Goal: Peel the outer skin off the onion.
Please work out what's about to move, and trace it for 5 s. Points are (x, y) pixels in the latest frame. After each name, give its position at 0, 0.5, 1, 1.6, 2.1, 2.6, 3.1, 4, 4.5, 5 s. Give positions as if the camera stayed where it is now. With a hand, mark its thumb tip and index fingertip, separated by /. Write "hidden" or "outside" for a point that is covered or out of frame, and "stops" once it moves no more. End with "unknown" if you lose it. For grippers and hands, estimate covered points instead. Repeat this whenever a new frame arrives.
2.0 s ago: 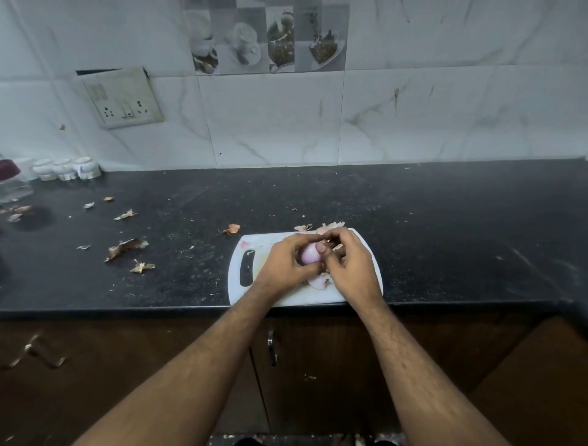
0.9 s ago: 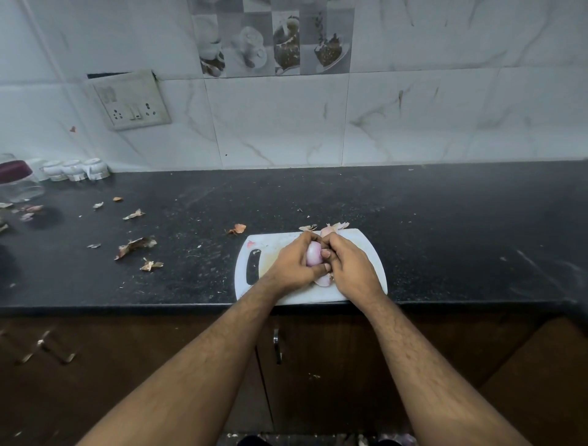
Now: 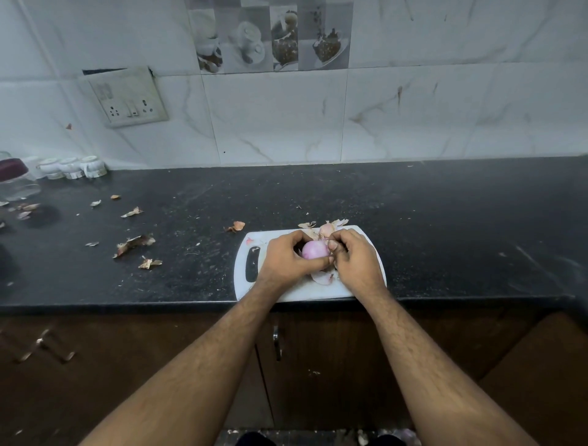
left hand: (330, 262)/(316, 251) (331, 255)/(326, 250) (328, 245)/(332, 247) (326, 240)/(331, 246) (336, 258)/(330, 231) (333, 254)/(325, 241) (328, 249)/(322, 240) (332, 266)/(311, 247) (322, 255)/(316, 234) (322, 256)/(319, 242)

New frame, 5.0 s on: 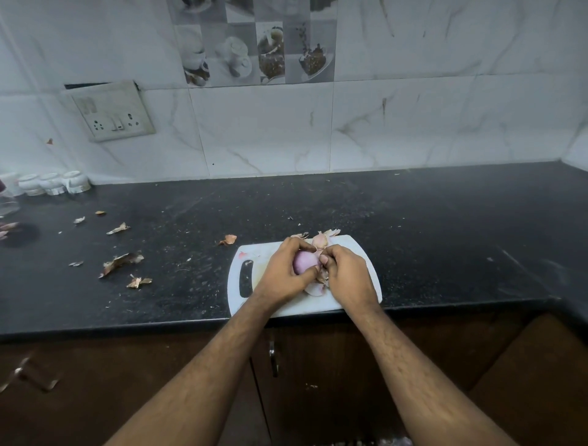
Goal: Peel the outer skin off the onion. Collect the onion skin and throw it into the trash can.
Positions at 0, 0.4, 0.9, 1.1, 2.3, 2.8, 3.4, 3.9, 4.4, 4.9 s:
red onion: (306, 264) (307, 268) (304, 266) (304, 266) (301, 273) (296, 269) (296, 268) (295, 267) (263, 250) (262, 247)
left hand: (317, 268)/(313, 254) (315, 281)/(307, 264) (316, 267)/(315, 259) (316, 270)/(312, 252) (306, 278)/(303, 264) (308, 277)/(301, 257) (305, 275)/(300, 252) (299, 277)/(299, 256) (273, 259)/(262, 239) (267, 255)/(256, 230)
right hand: (326, 255)/(321, 260) (326, 256)/(323, 263) (317, 262)/(312, 264) (317, 262)/(310, 260) (319, 272)/(327, 281) (312, 268)/(311, 265) (311, 274)/(311, 274) (322, 262)/(321, 267) (291, 279)/(295, 275) (316, 212)/(321, 221)

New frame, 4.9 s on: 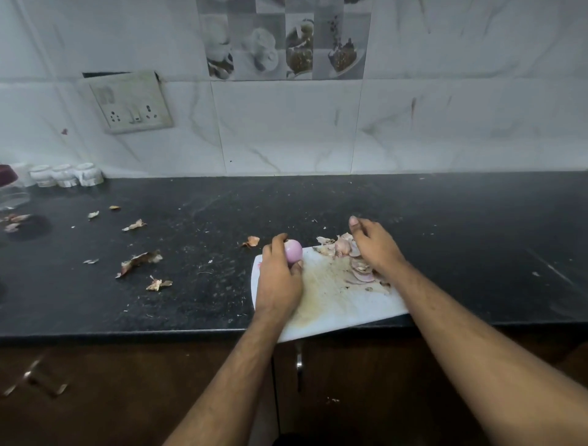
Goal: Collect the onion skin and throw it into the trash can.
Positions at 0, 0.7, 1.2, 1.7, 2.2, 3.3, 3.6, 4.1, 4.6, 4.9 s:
red onion: (291, 252) (297, 244) (314, 249) (312, 248) (321, 250) stops
bunch of onion peels: (349, 255) (356, 274) (351, 271) (352, 270) (346, 265) (354, 273) (351, 271) (340, 283) (358, 273) (360, 277)
orange-brown onion skin scrap: (252, 242) (252, 242) (252, 242) (252, 242) (255, 241) (339, 275) (339, 275) hidden hidden hidden
left hand: (296, 260)/(285, 233) (303, 250)/(287, 227) (318, 254)/(309, 233) (316, 247)/(301, 230) (248, 244)/(256, 234) (314, 252)/(321, 263) (311, 249)/(313, 264) (322, 249)/(313, 225) (321, 244)/(304, 247) (351, 263)/(344, 272)
right hand: (349, 216)/(350, 225) (333, 253)/(329, 261) (357, 249)/(347, 245) (366, 233)/(353, 239) (338, 251)/(346, 244) (386, 232)/(373, 241) (352, 237)/(344, 239) (327, 291)/(320, 277) (364, 274)/(354, 269) (368, 281)/(356, 278)

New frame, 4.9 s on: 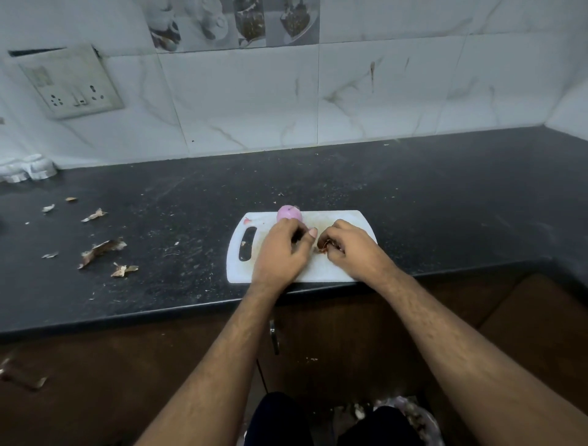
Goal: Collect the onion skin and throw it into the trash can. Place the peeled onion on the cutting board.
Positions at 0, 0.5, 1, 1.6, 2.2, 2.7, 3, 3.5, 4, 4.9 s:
bunch of onion peels: (328, 245) (360, 225) (357, 227) (304, 341) outside outside outside stops
left hand: (312, 230)/(306, 239) (347, 265)/(334, 231) (343, 272)/(349, 265) (254, 362)/(276, 347) outside outside outside outside outside/(232, 408) (289, 217)/(303, 214)
right hand: (331, 246)/(320, 244) (358, 221)/(348, 220) (355, 228)/(349, 240) (295, 346)/(294, 353) outside outside outside (139, 421)/(122, 440) (292, 394)/(263, 395) (337, 219)/(329, 219)

